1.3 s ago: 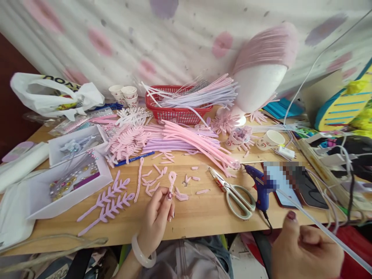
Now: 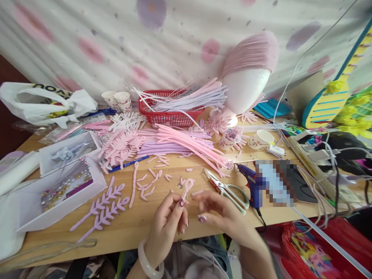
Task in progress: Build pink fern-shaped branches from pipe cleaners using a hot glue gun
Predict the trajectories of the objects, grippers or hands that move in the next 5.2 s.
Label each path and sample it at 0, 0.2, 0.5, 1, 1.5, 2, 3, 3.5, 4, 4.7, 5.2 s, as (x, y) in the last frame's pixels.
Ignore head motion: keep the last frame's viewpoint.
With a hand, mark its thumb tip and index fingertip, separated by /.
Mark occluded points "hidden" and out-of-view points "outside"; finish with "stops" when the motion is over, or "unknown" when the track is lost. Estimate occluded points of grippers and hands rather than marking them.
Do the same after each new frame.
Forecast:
blue hot glue gun: (253, 183) (253, 183) (254, 181) (246, 204) (199, 209) (199, 210) (217, 207) (262, 188) (258, 186) stops
pink pipe cleaner stem with looped tip: (185, 195) (175, 187) (169, 188) (169, 185) (170, 187) (172, 188) (170, 189) (142, 186) (146, 185) (145, 190) (151, 186)
short pink pipe cleaner piece: (168, 177) (168, 177) (168, 177) (168, 177) (168, 177) (168, 177) (168, 177) (168, 177) (168, 177) (167, 178) (165, 191)
left hand: (183, 201)/(185, 208) (174, 193)/(178, 200) (167, 195)/(172, 201) (169, 192)/(173, 200) (168, 193)/(171, 200) (169, 195)/(174, 201) (169, 196)/(171, 203) (144, 194)/(147, 196) (147, 193)/(150, 198) (148, 197)/(150, 203) (157, 192)/(159, 195)
right hand: (200, 217)/(199, 212) (240, 218)/(248, 228) (241, 183)/(249, 190) (234, 198)/(230, 202) (192, 210)/(197, 217) (192, 210)/(199, 217) (208, 208)/(209, 212) (258, 180)/(256, 189) (216, 251)/(221, 251) (174, 179)/(174, 179) (173, 191)/(171, 193)

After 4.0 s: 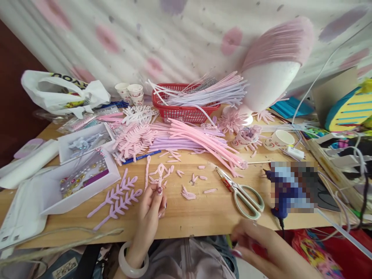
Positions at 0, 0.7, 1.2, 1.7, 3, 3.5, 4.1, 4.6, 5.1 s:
pink pipe cleaner stem with looped tip: (160, 179) (159, 184) (165, 181) (173, 183) (174, 185) (173, 183) (170, 184) (178, 184) (186, 186)
short pink pipe cleaner piece: (180, 173) (181, 173) (181, 187) (184, 192) (184, 191) (186, 192) (184, 193) (196, 187) (191, 182)
left hand: (161, 188)/(163, 192) (163, 192)/(163, 197) (172, 187)/(173, 190) (178, 194)/(177, 201) (179, 194)/(180, 200) (180, 191)/(179, 198) (176, 189)/(172, 204) (177, 190)/(179, 201) (183, 195)/(185, 202)
right hand: (232, 251)/(236, 252) (187, 175)/(186, 175) (187, 187)/(185, 190) (193, 198)/(195, 202) (191, 197)/(185, 197) (193, 195)/(191, 197) (194, 198)/(190, 198) (207, 191)/(207, 194) (200, 181)/(202, 184)

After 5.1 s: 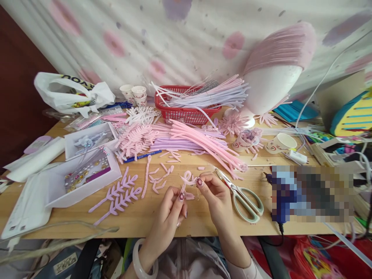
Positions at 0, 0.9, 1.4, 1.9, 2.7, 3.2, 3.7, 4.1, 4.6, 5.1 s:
pink pipe cleaner stem with looped tip: (184, 186) (184, 187) (195, 200) (198, 203) (199, 206) (198, 207) (198, 206) (198, 204) (199, 206) (200, 206)
short pink pipe cleaner piece: (189, 182) (186, 183) (199, 197) (202, 201) (204, 204) (203, 204) (202, 204) (202, 202) (204, 204) (205, 204)
left hand: (181, 195)/(183, 202) (181, 197)/(183, 204) (193, 208)/(193, 215) (195, 212)/(192, 219) (196, 215)/(196, 221) (196, 214)/(194, 221) (195, 214)/(194, 220) (195, 213)/(194, 220) (196, 216)/(194, 223) (198, 216)/(195, 224)
right hand: (198, 181)/(200, 184) (194, 182)/(195, 187) (222, 203)/(192, 177) (229, 218)/(191, 182) (226, 209)/(194, 189) (230, 209)/(193, 182) (226, 214)/(193, 184) (227, 209)/(194, 185) (228, 205)/(195, 188) (228, 205)/(195, 187)

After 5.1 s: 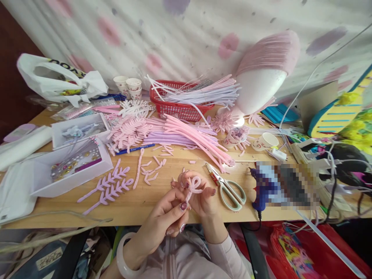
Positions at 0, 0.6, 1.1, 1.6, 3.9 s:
blue hot glue gun: (262, 186) (262, 186) (262, 186) (262, 186) (254, 209)
pink pipe cleaner stem with looped tip: (189, 193) (191, 194) (190, 194) (191, 196) (177, 171)
short pink pipe cleaner piece: (194, 191) (194, 191) (194, 190) (195, 192) (178, 165)
left hand: (186, 201)/(184, 209) (188, 201)/(184, 209) (186, 200)/(184, 207) (189, 202)/(188, 208) (176, 183)/(180, 192)
right hand: (214, 190)/(186, 176) (214, 189)/(186, 177) (215, 189)/(186, 177) (217, 194)/(186, 178) (244, 211)/(229, 208)

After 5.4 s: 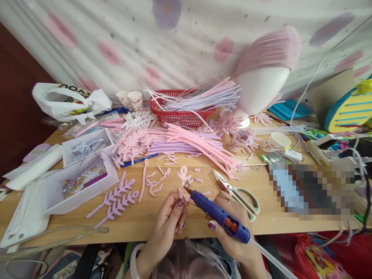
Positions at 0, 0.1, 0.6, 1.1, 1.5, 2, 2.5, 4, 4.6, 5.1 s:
blue hot glue gun: (220, 215) (219, 215) (286, 201) (281, 200) (276, 199) stops
pink pipe cleaner stem with looped tip: (182, 186) (183, 186) (170, 182) (166, 182) (163, 182) (159, 182) (169, 182) (164, 183) (158, 185) (163, 183)
short pink pipe cleaner piece: (183, 179) (185, 180) (170, 176) (166, 176) (163, 176) (158, 174) (169, 174) (162, 175) (154, 176) (160, 175)
short pink pipe cleaner piece: (206, 193) (206, 193) (206, 193) (206, 193) (202, 195) (188, 184) (182, 198) (185, 203) (185, 203) (187, 199)
left hand: (180, 199)/(186, 209) (180, 200)/(185, 210) (171, 197)/(174, 204) (168, 194)/(169, 200) (166, 195)/(168, 201) (169, 193)/(169, 198) (179, 194)/(181, 199) (179, 197)/(178, 198) (176, 196)/(174, 197) (180, 193)/(177, 196)
right hand: (206, 220)/(211, 223) (205, 219)/(212, 223) (274, 193)/(269, 204) unknown

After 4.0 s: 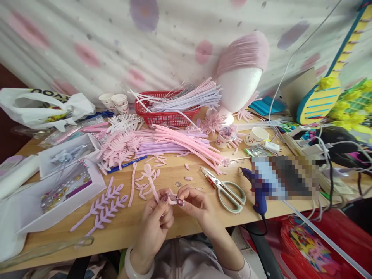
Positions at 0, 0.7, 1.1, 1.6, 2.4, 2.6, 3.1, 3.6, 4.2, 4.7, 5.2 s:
pink pipe cleaner stem with looped tip: (152, 184) (146, 188) (152, 185) (171, 184) (178, 189) (179, 190) (182, 195) (179, 192) stops
short pink pipe cleaner piece: (150, 177) (142, 179) (148, 177) (172, 178) (180, 182) (181, 184) (184, 187) (181, 184) stops
short pink pipe cleaner piece: (173, 201) (173, 202) (175, 198) (180, 185) (174, 191) (176, 193) (179, 200) (181, 193) (178, 190) stops
left hand: (167, 196)/(167, 198) (164, 196)/(163, 198) (168, 193)/(167, 196) (173, 195)/(179, 204) (177, 199)/(183, 209) (179, 202)/(185, 212) (179, 207)/(185, 219) (177, 204)/(184, 215) (178, 205)/(185, 215) (178, 205)/(185, 210) (175, 201)/(182, 210)
right hand: (179, 201)/(180, 207) (181, 202)/(182, 206) (185, 195)/(186, 198) (189, 184)/(189, 185) (184, 188)/(185, 188) (186, 188)/(187, 190) (190, 192)/(192, 194) (192, 189)/(193, 190) (188, 188)/(189, 189) (187, 188)/(189, 191) (185, 188)/(187, 190)

